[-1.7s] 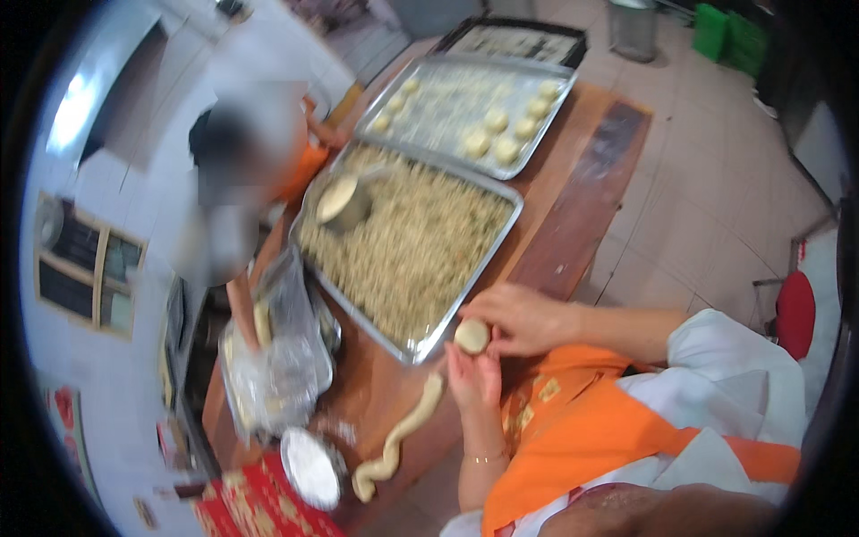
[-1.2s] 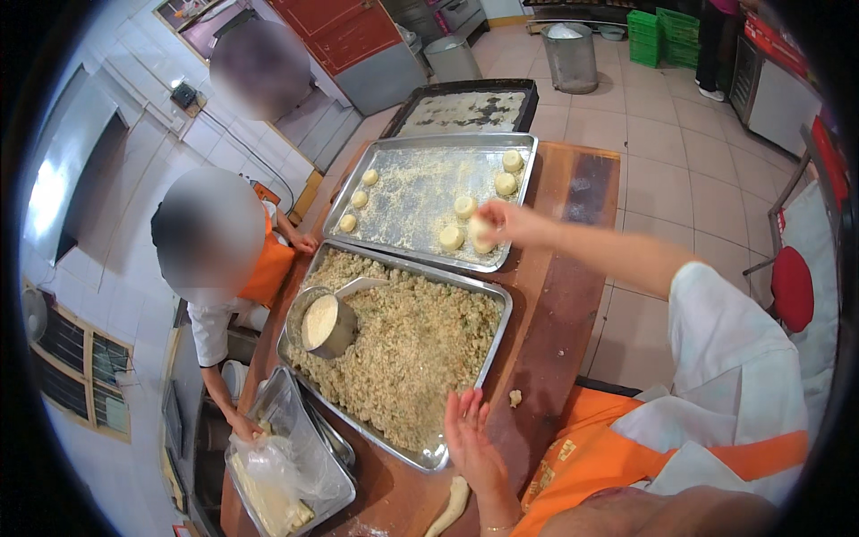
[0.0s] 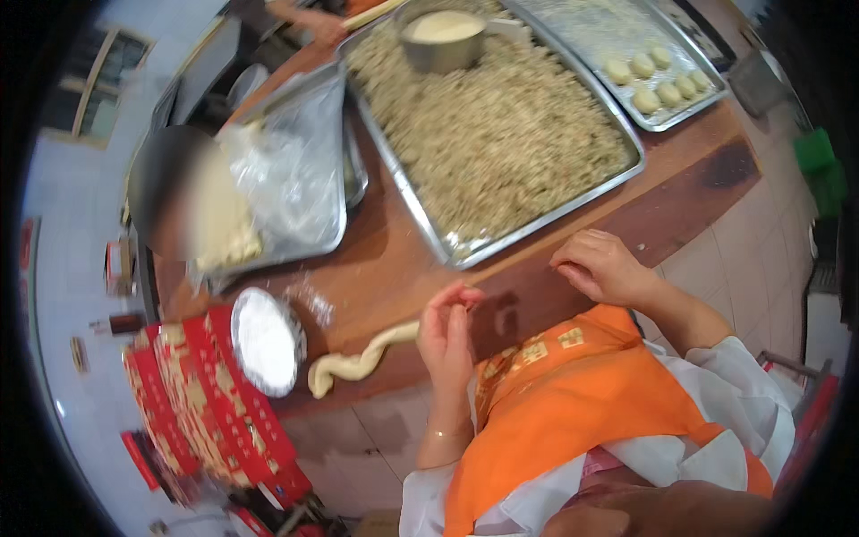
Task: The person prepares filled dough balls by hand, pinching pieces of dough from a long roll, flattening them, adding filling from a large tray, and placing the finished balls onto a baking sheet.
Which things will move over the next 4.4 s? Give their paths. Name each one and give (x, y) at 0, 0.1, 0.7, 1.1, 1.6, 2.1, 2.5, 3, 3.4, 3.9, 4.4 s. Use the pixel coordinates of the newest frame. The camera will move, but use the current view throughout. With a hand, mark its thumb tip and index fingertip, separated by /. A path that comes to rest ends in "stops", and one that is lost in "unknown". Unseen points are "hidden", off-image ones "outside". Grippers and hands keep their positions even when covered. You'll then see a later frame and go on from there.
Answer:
long dough roll: (370, 354) (370, 354) (372, 370) (371, 379) (369, 376) (378, 369) stops
small dough scrap: (569, 262) (569, 262) (569, 262) (569, 262) (569, 262) (569, 262) (511, 318) hidden hidden hidden hidden
round piece of dough: hidden hidden hidden hidden (466, 338) (516, 327) (510, 327) (519, 334) (510, 333) hidden hidden
left hand: (458, 307)/(458, 285) (444, 329)/(432, 308) (438, 343)/(436, 330) (445, 332)/(443, 331) (468, 327)/(456, 310) (502, 323)/(500, 308) (489, 319)/(489, 310) (519, 282)/(510, 243) (517, 266)/(503, 226) (544, 301)/(535, 261) (549, 298)/(534, 258)
right hand: (563, 271)/(562, 265) (549, 291)/(546, 285) (455, 346)/(449, 328) (451, 344)/(451, 339) (466, 340)/(470, 346) (536, 310)/(531, 297) (525, 315)/(515, 306) (565, 276)/(554, 261) (604, 261)/(595, 244) (577, 215)/(570, 201) (458, 188)/(454, 138)

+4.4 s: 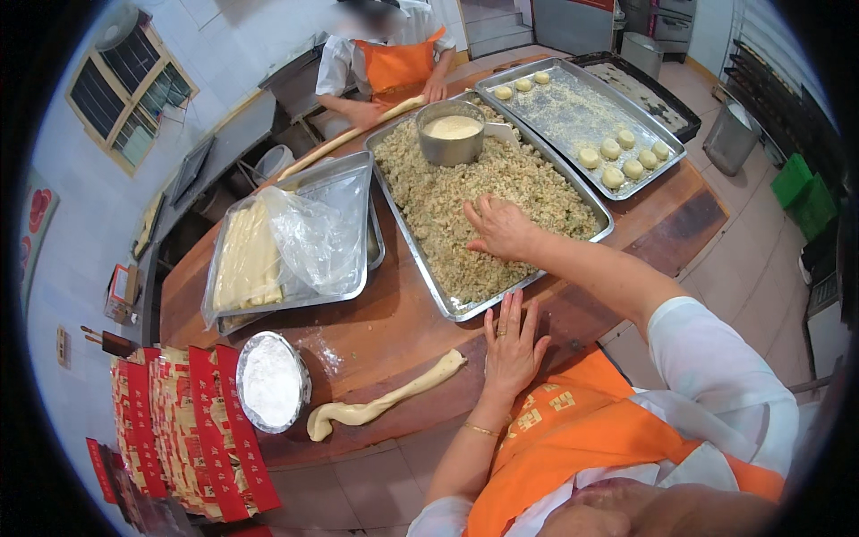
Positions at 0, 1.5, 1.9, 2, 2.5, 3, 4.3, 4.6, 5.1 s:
round piece of dough: hidden (501, 352) (485, 345) (488, 343) (484, 331) (485, 284) (465, 274) (477, 269) (439, 247)
lump of crumbly filling: hidden hidden (505, 174) (510, 184) (514, 193) (520, 204) (465, 273) (478, 269) (440, 246)
left hand: (545, 338)/(532, 300) (497, 349)/(493, 342) (484, 333)/(483, 322) (483, 331)/(483, 321) (475, 318)/(478, 308) (474, 272)/(479, 264) (443, 255)/(458, 235) (445, 248)/(462, 244) (424, 239)/(439, 227)
right hand: (471, 245)/(470, 204) (491, 166)/(503, 196) (509, 156)/(490, 170) (514, 153)/(500, 171) (511, 159)/(495, 177) (509, 175)/(508, 201) (475, 263)/(467, 243) (479, 260)/(461, 237) (473, 233)/(463, 206)

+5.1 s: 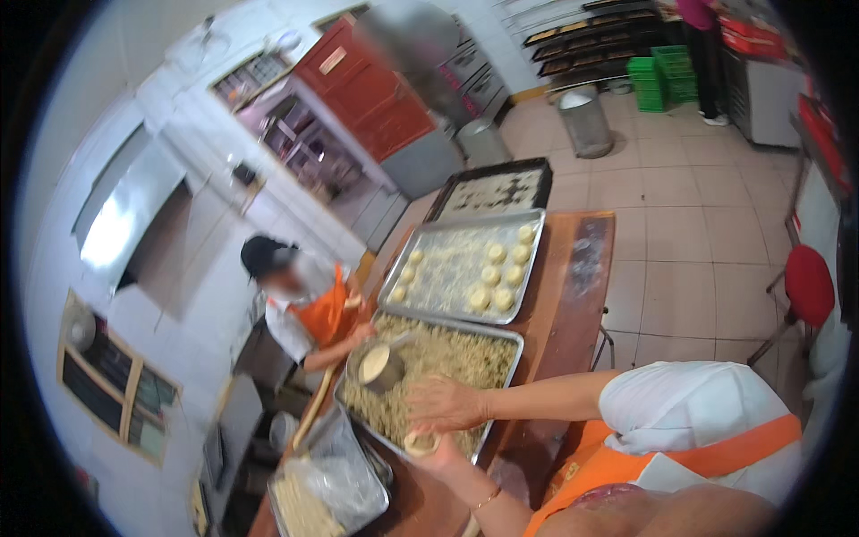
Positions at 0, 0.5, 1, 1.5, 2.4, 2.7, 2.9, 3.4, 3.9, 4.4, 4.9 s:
round piece of dough: (421, 442) (435, 430) (446, 436) (455, 447) (460, 458) (457, 464) (458, 462) (470, 464) (486, 466) stops
left hand: (408, 443)/(411, 430) (424, 432)/(430, 419) (430, 440)/(438, 426) (437, 453)/(445, 440) (452, 428)/(463, 416) (453, 429)/(464, 417) (454, 430)/(465, 418) (473, 468)/(481, 451) (459, 480)/(473, 442) stops
right hand: (427, 426)/(409, 413) (432, 427)/(413, 411) (438, 434)/(416, 422) (455, 449)/(428, 439) (452, 468)/(440, 463) (469, 481)/(444, 467) (462, 477)/(451, 467) (467, 477)/(453, 469) (475, 482)/(451, 467) (466, 465)/(454, 470) (466, 469)/(445, 476)

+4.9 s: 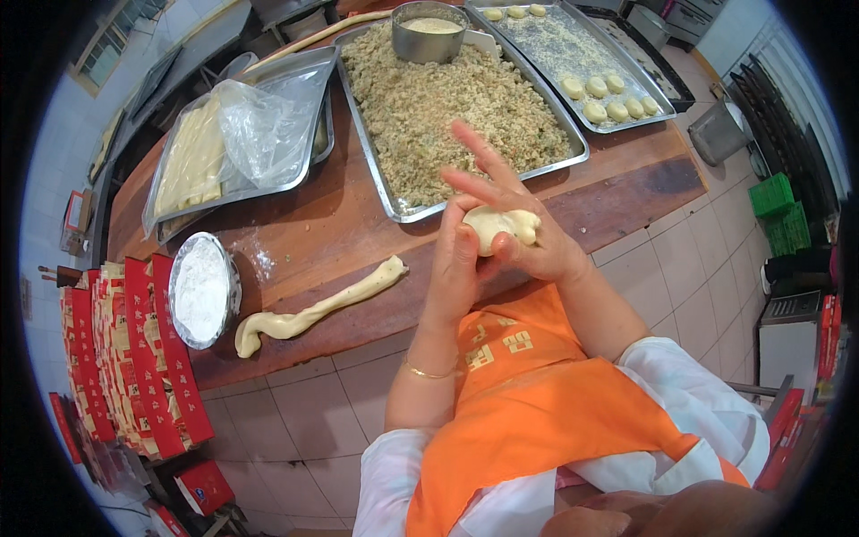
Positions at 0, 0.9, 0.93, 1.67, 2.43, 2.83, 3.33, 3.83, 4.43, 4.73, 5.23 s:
round piece of dough: (489, 230) (503, 244) (498, 238) (474, 223) (454, 229) (459, 238) (478, 256) (460, 271) (455, 273) (465, 268) (463, 266)
small dough scrap: hidden hidden hidden hidden hidden hidden (508, 231) (517, 227) (525, 224) stops
left hand: (457, 221)/(483, 191) (482, 238)/(473, 195) (483, 237)/(473, 193) (442, 206)/(468, 197) (420, 218)/(458, 210) (442, 220)/(464, 211) (498, 268)/(492, 231) (476, 282)/(465, 245) (458, 289)/(445, 253) (458, 234)/(446, 197) (464, 225)/(459, 179)
right hand: (503, 213)/(442, 198) (516, 221)/(450, 227) (517, 218)/(452, 226) (481, 228)/(475, 199) (490, 244)/(490, 231) (490, 255)/(488, 239) (504, 237)/(495, 223) (508, 245)/(505, 235) (473, 278)/(469, 263) (503, 237)/(495, 223) (537, 218)/(531, 201)

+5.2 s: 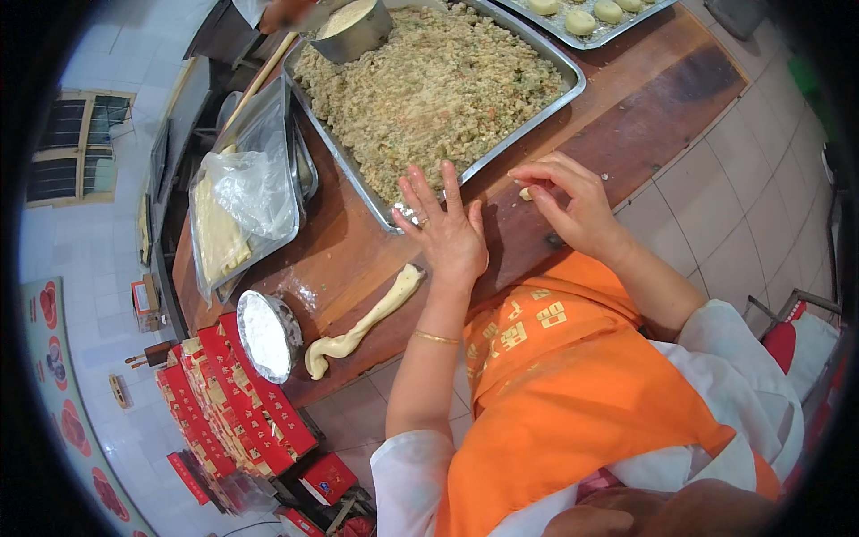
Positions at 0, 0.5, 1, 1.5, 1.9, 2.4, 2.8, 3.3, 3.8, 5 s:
long dough roll: (368, 322) (368, 322) (368, 322) (368, 322) (368, 322) (368, 322) (368, 322) (368, 322) (368, 322) (419, 297)
round piece of dough: (476, 253) (476, 250) (472, 250) (474, 223) (533, 77) outside outside stops
left hand: (472, 203)/(445, 162) (466, 195)/(434, 158) (472, 219)/(438, 184) (422, 220)/(462, 190) (422, 196)/(449, 165) (416, 188)/(440, 174) (429, 177)/(446, 164) (425, 220)/(436, 199) (377, 330)/(348, 313) (499, 263)/(481, 235)
right hand: (535, 188)/(519, 173) (549, 194)/(535, 185) (546, 212)/(531, 209) (496, 250)/(472, 198) (533, 101)/(528, 54) outside outside outside (441, 205)/(421, 195) (511, 250)/(507, 228)

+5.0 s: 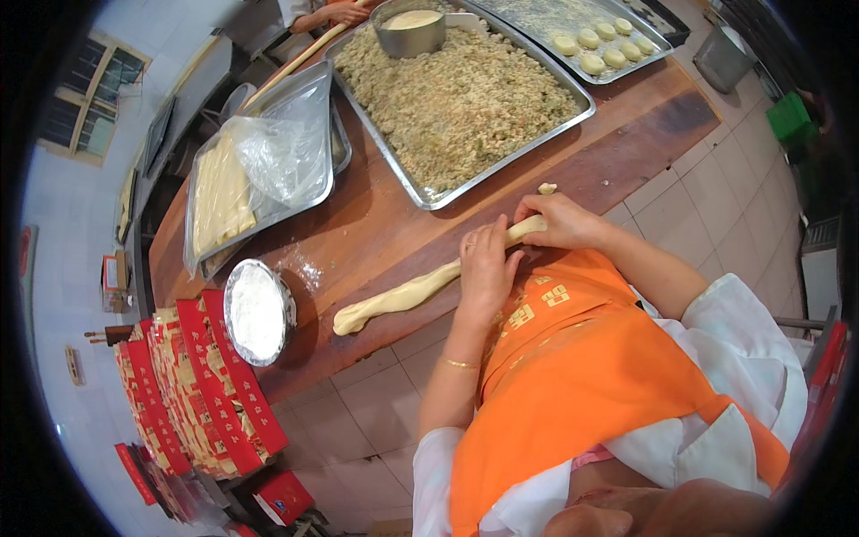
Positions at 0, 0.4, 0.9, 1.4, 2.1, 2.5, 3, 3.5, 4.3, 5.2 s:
long dough roll: (436, 279) (421, 288) (422, 287) (438, 273) (441, 271) (441, 271) (441, 271) (441, 271) hidden hidden
pale piece of dough: hidden hidden (548, 173) (542, 227) (553, 232) (559, 235) (558, 232) (551, 231) (489, 198) hidden
left hand: (514, 252)/(502, 223) (498, 245)/(495, 239) (505, 216)/(500, 195) (512, 219)/(513, 204) (571, 199)/(571, 159) (573, 191)/(570, 151) (581, 184)/(583, 148) (539, 231)/(546, 210) (519, 174)/(518, 167) (569, 162)/(568, 156)
right hand: (526, 239)/(523, 222) (515, 241)/(517, 240) (546, 179)/(539, 182) (546, 218)/(546, 210) (601, 159)/(594, 145) (635, 207)/(636, 203) (607, 250)/(610, 248) (598, 158)/(597, 152) (429, 140)/(434, 123) (427, 74)/(432, 95)

